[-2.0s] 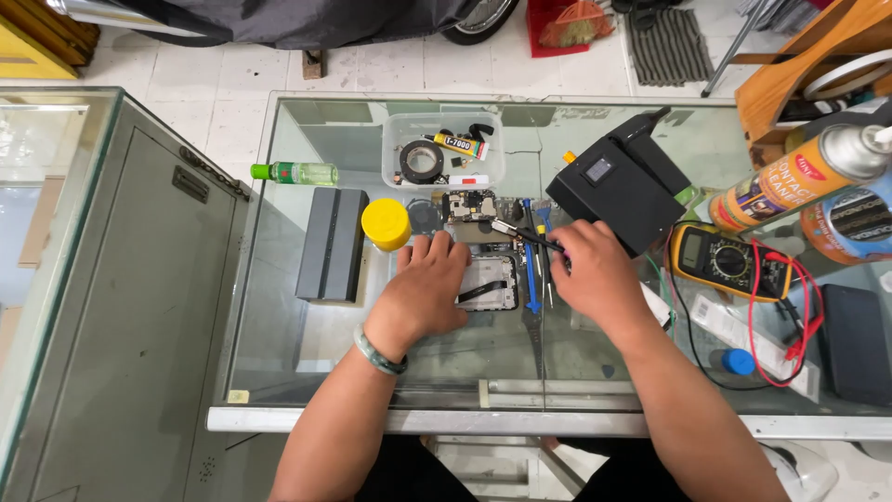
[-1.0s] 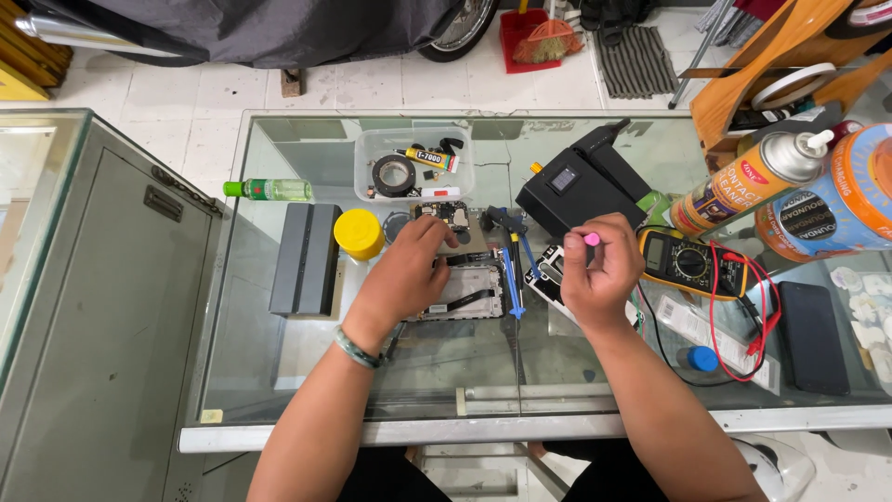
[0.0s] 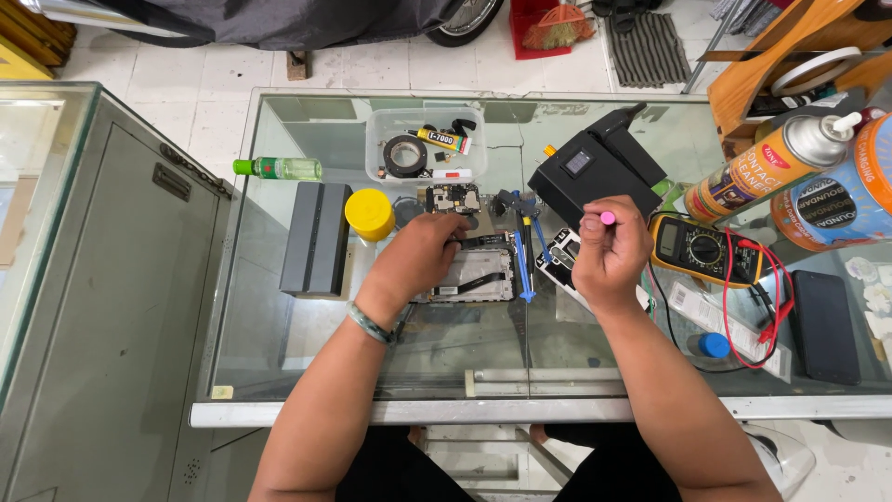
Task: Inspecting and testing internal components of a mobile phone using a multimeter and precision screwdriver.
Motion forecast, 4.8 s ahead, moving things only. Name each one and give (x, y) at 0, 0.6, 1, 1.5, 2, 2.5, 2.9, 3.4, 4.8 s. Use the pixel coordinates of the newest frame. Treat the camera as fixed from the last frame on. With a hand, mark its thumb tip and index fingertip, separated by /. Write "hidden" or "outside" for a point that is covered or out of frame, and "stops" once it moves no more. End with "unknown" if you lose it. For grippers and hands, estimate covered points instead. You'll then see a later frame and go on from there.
phone frame with ribbon cable: (468, 276) (468, 276) (468, 276) (468, 276) (466, 279) (482, 276) (508, 214) (488, 194) (479, 180)
pink-capped precision screwdriver: (606, 227) (562, 230) (565, 231) (574, 224) (551, 233) (519, 266) (566, 231) (554, 231) (542, 275)
loose black flex cable: (481, 240) (497, 218) (494, 223) (524, 210) (495, 230) hidden hidden hidden hidden
left hand: (455, 244)/(467, 230) (468, 230)/(479, 216) (447, 232)/(474, 212) (424, 237)/(440, 226) (417, 323)/(438, 255) (430, 284)/(472, 241) (468, 221)/(471, 181) (459, 215)/(456, 177) (448, 213)/(441, 175)
right hand: (595, 216)/(588, 214) (543, 214)/(545, 191) (544, 215)/(539, 212) (559, 208)/(551, 203) (545, 225)/(537, 219) (501, 267)/(504, 251) (535, 227)/(539, 226) (535, 225)/(533, 206) (508, 258)/(507, 261)

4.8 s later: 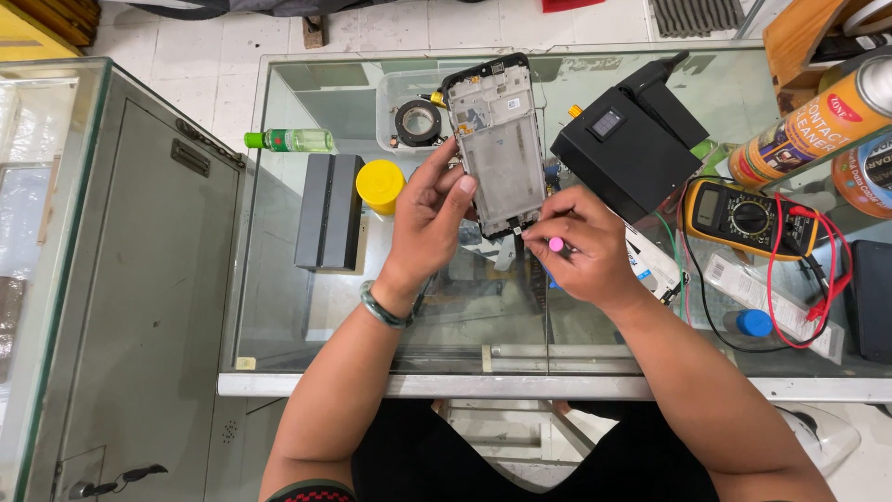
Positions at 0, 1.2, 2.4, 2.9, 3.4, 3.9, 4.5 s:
phone frame with ribbon cable: (495, 146) (520, 169) (525, 171) (532, 162) (525, 158) (556, 134) (570, 132)
pink-capped precision screwdriver: (562, 248) (571, 246) (572, 232) (563, 226) (583, 222) (602, 192) (611, 199)
left hand: (462, 183)/(455, 142) (482, 200)/(478, 156) (487, 194)/(482, 153) (489, 192)/(495, 156) (488, 191)/(491, 150) (513, 213)/(502, 145) (523, 224)/(511, 167)
right hand: (524, 230)/(524, 234) (527, 232)/(534, 218) (534, 223)/(541, 204) (529, 219)/(540, 209) (559, 202)/(562, 186) (576, 181)/(564, 182) (588, 192)/(573, 187)

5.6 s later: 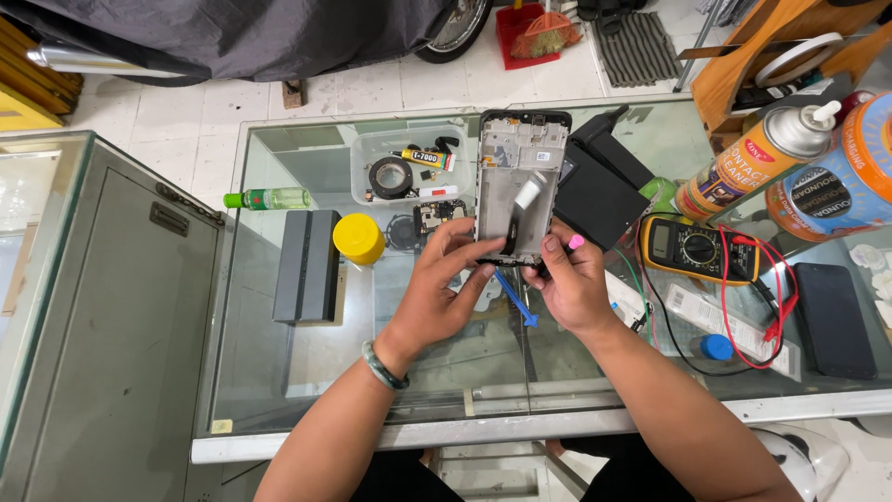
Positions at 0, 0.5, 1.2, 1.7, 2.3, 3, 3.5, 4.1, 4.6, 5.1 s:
phone frame with ribbon cable: (520, 188) (513, 188) (513, 190) (513, 190) (504, 196) (532, 180) (564, 160) (485, 209) (446, 224) (427, 217)
pink-capped precision screwdriver: (570, 247) (568, 246) (568, 247) (569, 246) (565, 252) (581, 244) (596, 235) (548, 241) (570, 256) (530, 301)
left hand: (486, 262)/(501, 236) (483, 265)/(494, 261) (489, 266)/(498, 275) (485, 266)/(500, 272) (496, 272)/(497, 266) (485, 279)/(479, 277) (501, 289)/(498, 299) (429, 224)/(415, 189) (402, 217)/(471, 199) (380, 219)/(455, 194)
right hand: (550, 236)/(530, 242) (546, 233)/(525, 245) (546, 233)/(524, 242) (547, 236)/(526, 247) (546, 241)/(525, 253) (561, 232)/(542, 246) (578, 219)/(561, 222) (530, 237)/(517, 241) (612, 251)/(549, 224) (517, 306)/(505, 290)

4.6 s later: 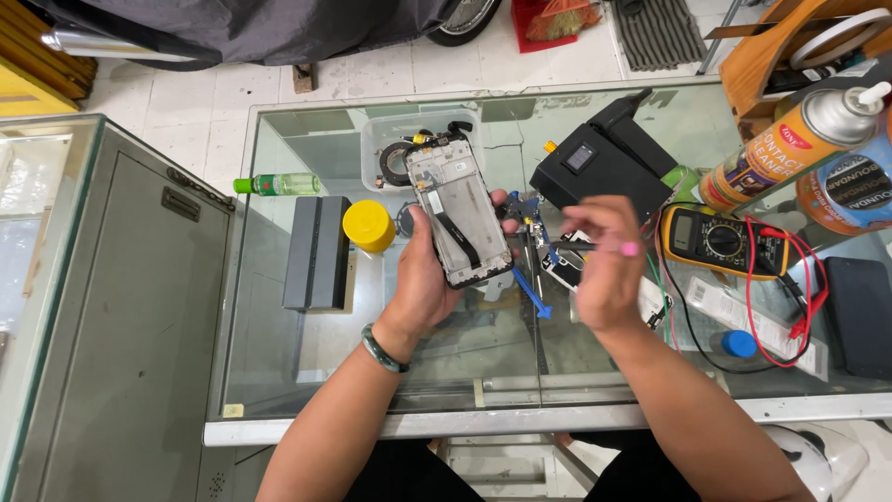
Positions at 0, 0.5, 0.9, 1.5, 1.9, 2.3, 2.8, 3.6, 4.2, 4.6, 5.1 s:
phone frame with ribbon cable: (459, 212) (439, 204) (431, 200) (432, 200) (434, 201) (432, 199) (428, 197) (450, 206) stops
pink-capped precision screwdriver: (588, 247) (546, 294) (519, 299) (517, 305) (513, 306) (534, 335) (502, 297) stops
left hand: (413, 203)/(485, 186) (391, 205)/(468, 180) (378, 210)/(462, 176) (382, 215)/(464, 177) (384, 214)/(464, 177) (382, 210)/(457, 174) (383, 202)/(449, 173) (408, 205)/(465, 170) stops
right hand: (633, 242)/(567, 213) (532, 298)/(519, 281) (509, 302)/(492, 288) (514, 308)/(489, 294) (511, 306)/(484, 299) (520, 324)/(500, 312) (513, 280)/(496, 267) (851, 278)/(842, 265) (812, 311)/(783, 276) (808, 299)/(770, 286) (823, 287)/(774, 279)

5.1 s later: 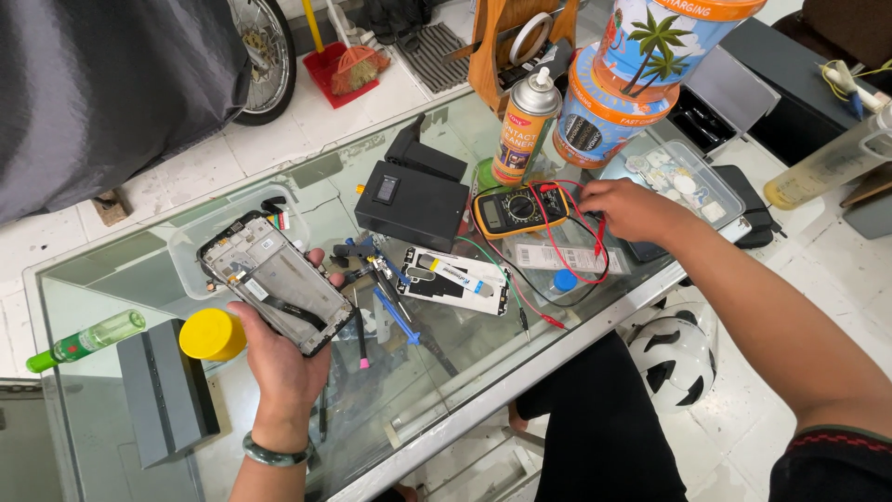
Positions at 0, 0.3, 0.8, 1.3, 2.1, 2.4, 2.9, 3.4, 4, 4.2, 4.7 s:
phone frame with ribbon cable: (276, 283) (276, 282) (269, 286) (272, 286) (268, 288) (263, 289) (274, 290) (329, 300) (314, 323) (319, 322) (344, 327)
red multimeter probe: (601, 237) (601, 237) (601, 237) (601, 237) (576, 219) (575, 214) (576, 186) (488, 184) (333, 294) (336, 289) (354, 301)
black multimeter probe: (584, 223) (584, 223) (584, 223) (574, 205) (579, 193) (579, 197) (585, 165) (546, 154) (380, 261) (379, 259) (389, 274)
left hand: (226, 300)/(276, 245) (228, 301)/(273, 245) (220, 304)/(270, 247) (221, 302)/(275, 245) (219, 304)/(274, 246) (218, 301)/(271, 244) (233, 297)/(284, 247) (298, 284)/(333, 279) (270, 267)/(328, 266) (289, 286)/(302, 296) (322, 306)/(332, 323)
right hand: (605, 209)/(574, 217) (614, 221)/(582, 216) (622, 204)/(605, 194) (574, 207)/(574, 199) (589, 206)/(583, 196) (592, 212)/(584, 200) (603, 169)/(593, 161) (530, 136)/(513, 140) (358, 265)/(340, 259) (361, 264)/(347, 256) (366, 287)/(356, 284)

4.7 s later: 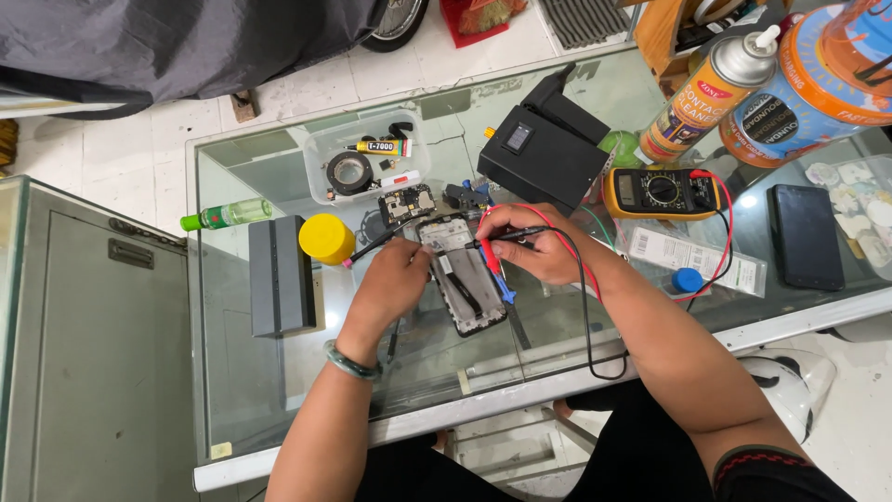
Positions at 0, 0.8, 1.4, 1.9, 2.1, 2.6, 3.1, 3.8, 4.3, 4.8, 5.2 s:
phone frame with ribbon cable: (463, 275) (463, 275) (463, 275) (463, 275) (463, 275) (456, 275) (428, 292) (457, 299) stops
red multimeter probe: (489, 254) (475, 262) (464, 262) (452, 256) (443, 298) (422, 314) (416, 321) (420, 316) (415, 249) (411, 238) (409, 239)
black multimeter probe: (516, 234) (504, 233) (525, 256) (536, 201) (587, 164) (469, 263) (453, 290) (475, 299) (496, 200) (497, 225) (471, 244)
left hand: (428, 247)/(431, 266) (473, 259)/(484, 250) (455, 268)/(474, 256) (454, 278)/(452, 247) (452, 321)/(458, 303) (430, 321)/(431, 309) (426, 327)/(426, 313) (425, 322)/(426, 307) (422, 257)/(430, 241) (418, 251)/(424, 236) (412, 250)/(419, 233)
right hand: (488, 241)/(477, 235) (479, 250)/(476, 243) (519, 267)/(503, 273) (541, 191)/(525, 185) (573, 150)/(579, 151) (436, 271)/(464, 236) (446, 312)/(428, 281) (506, 303)/(464, 310) (479, 201)/(470, 211) (483, 230)/(469, 220) (464, 247)/(453, 242)

